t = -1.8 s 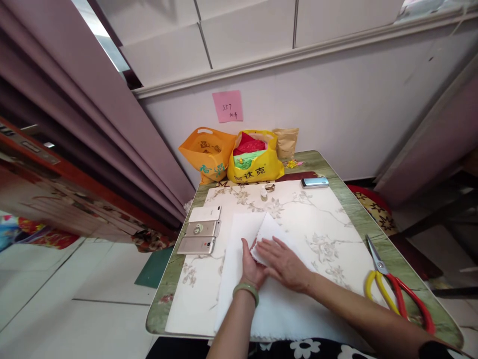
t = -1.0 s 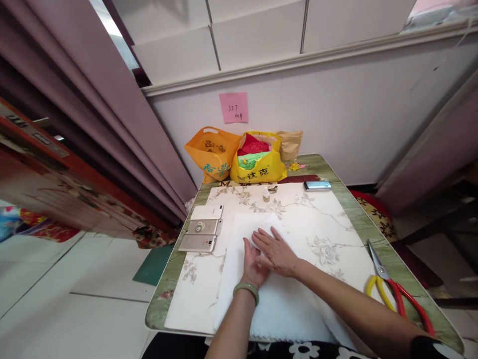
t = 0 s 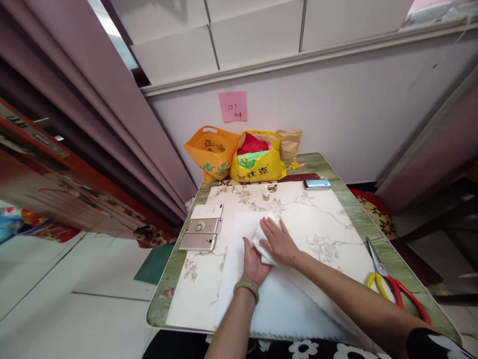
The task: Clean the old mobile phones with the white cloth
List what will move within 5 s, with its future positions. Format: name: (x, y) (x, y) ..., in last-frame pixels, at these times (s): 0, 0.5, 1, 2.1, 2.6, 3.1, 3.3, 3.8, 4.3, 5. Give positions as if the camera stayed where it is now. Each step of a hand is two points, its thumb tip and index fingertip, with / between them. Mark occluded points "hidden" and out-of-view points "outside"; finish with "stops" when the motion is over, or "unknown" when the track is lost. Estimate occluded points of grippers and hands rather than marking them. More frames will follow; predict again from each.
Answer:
white cloth: (297, 281) (298, 280) (298, 286) (297, 295) (299, 285) (299, 289) (298, 288) (303, 272) (289, 288) (290, 280)
left hand: (249, 235)/(265, 229) (249, 236)/(265, 230) (250, 237)/(265, 232) (249, 237)/(267, 236) (249, 236)/(265, 232) (249, 237)/(265, 234) (250, 237)/(267, 239) (247, 236)/(266, 229) (252, 241)/(262, 232) (248, 237)/(261, 229)
right hand: (262, 241)/(260, 223) (261, 246)/(257, 227) (262, 252)/(256, 232) (261, 281)/(254, 245) (265, 264)/(261, 235) (263, 268)/(259, 237) (265, 269)/(253, 254) (296, 215)/(286, 213) (250, 244)/(251, 227) (254, 226)/(256, 215)

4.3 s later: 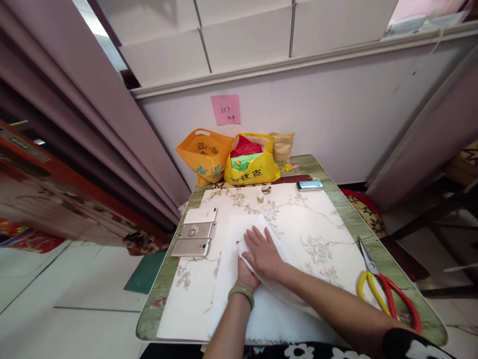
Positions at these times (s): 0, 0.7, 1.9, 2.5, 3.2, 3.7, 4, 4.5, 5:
white cloth: (284, 291) (286, 283) (286, 304) (288, 289) (291, 305) (289, 292) (292, 295) (290, 288) (294, 283)
left hand: (247, 244)/(256, 235) (243, 241)/(256, 232) (241, 244)/(262, 238) (240, 243)/(259, 233) (241, 246)/(258, 238) (239, 244)/(258, 233) (241, 243)/(261, 235) (256, 245)/(262, 238) (252, 247)/(258, 237)
right hand: (245, 247)/(245, 231) (248, 230)/(251, 218) (249, 262)/(248, 242) (248, 234)/(251, 220) (254, 265)/(250, 244) (243, 243)/(244, 228) (250, 245)/(250, 226) (283, 268)/(286, 246) (297, 269)/(295, 268)

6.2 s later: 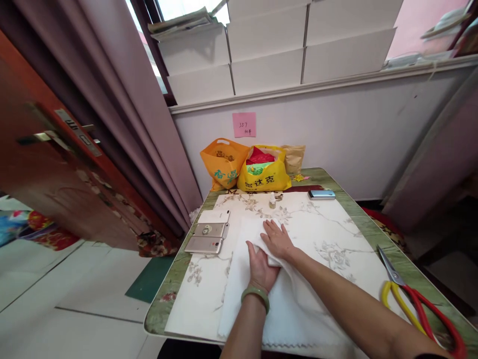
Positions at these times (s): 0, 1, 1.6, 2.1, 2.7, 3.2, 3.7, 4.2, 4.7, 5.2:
white cloth: (300, 287) (298, 289) (309, 300) (306, 303) (308, 296) (309, 307) (303, 290) (302, 292) (294, 275) (299, 299)
left hand: (251, 240)/(271, 231) (249, 240)/(270, 231) (251, 241)/(272, 231) (249, 242)/(266, 232) (251, 240)/(272, 231) (250, 243)/(266, 237) (253, 238)/(272, 230) (269, 244)/(276, 237) (264, 244)/(274, 237) (249, 243)/(270, 234)
right hand: (263, 234)/(264, 224) (255, 242)/(258, 228) (269, 243)/(270, 227) (253, 249)/(250, 237) (267, 239)/(267, 225) (255, 265)/(251, 246) (261, 235)/(262, 223) (298, 274)/(302, 257) (309, 294)/(307, 294) (256, 251)/(260, 234)

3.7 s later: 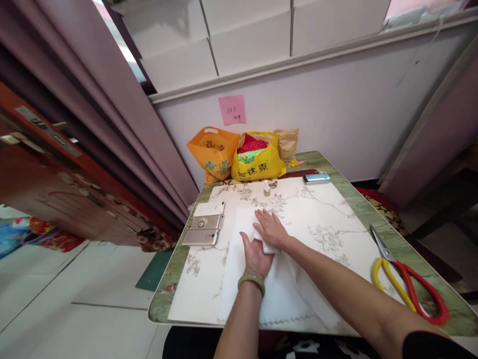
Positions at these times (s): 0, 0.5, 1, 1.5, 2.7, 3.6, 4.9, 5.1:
white cloth: (297, 273) (296, 276) (286, 261) (292, 283) (298, 281) (302, 281) (302, 292) (294, 282)
small white mobile phone: hidden (268, 249) hidden hidden hidden (266, 238) hidden hidden
left hand: (246, 229)/(265, 220) (262, 233)/(270, 226) (257, 233)/(267, 226) (243, 234)/(263, 223) (241, 235)/(261, 225) (242, 232)/(263, 223) (241, 236)/(262, 228) (242, 233)/(260, 221)
right hand: (255, 225)/(256, 213) (291, 260)/(295, 244) (300, 279)/(299, 279) (250, 241)/(253, 224) (254, 238)/(252, 224) (264, 233)/(265, 217) (252, 252)/(250, 233) (247, 236)/(249, 222)

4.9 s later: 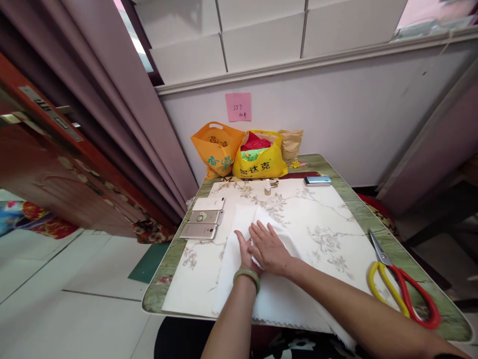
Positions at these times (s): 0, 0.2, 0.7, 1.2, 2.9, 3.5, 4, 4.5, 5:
white cloth: (297, 289) (290, 279) (296, 270) (283, 252) (287, 275) (292, 273) (291, 279) (290, 271) (289, 270)
left hand: (240, 231)/(260, 225) (240, 228)/(259, 218) (256, 225)/(266, 218) (258, 230)/(265, 226) (255, 231)/(263, 223) (257, 226)/(265, 216) (258, 232)/(264, 221) stops
right hand: (250, 247)/(249, 229) (246, 232)/(248, 218) (260, 212)/(262, 203) (288, 268)/(292, 264) (256, 224)/(256, 211) (252, 221)/(258, 208) (250, 236)/(253, 218) (249, 222)/(253, 211) (249, 229)/(249, 215)

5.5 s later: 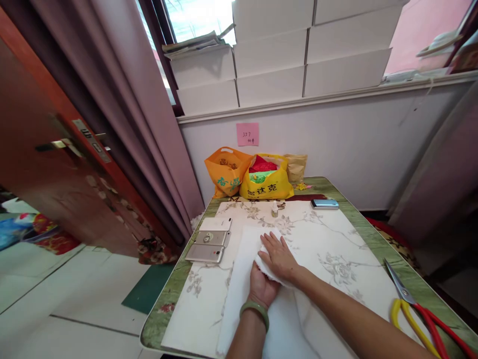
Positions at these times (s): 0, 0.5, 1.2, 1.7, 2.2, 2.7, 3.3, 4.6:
white cloth: (305, 303) (308, 313) (310, 320) (304, 304) (302, 304) (303, 314) (304, 312) (307, 316)
left hand: (265, 253)/(274, 243) (266, 254)/(272, 250) (259, 252)/(273, 254) unknown
right hand: (261, 252)/(262, 237) (265, 253)/(265, 248) (271, 269)/(270, 267) (269, 237)/(265, 236) (255, 248)/(261, 233) (260, 258)/(264, 238) (253, 260)/(257, 240) (268, 261)/(269, 242)

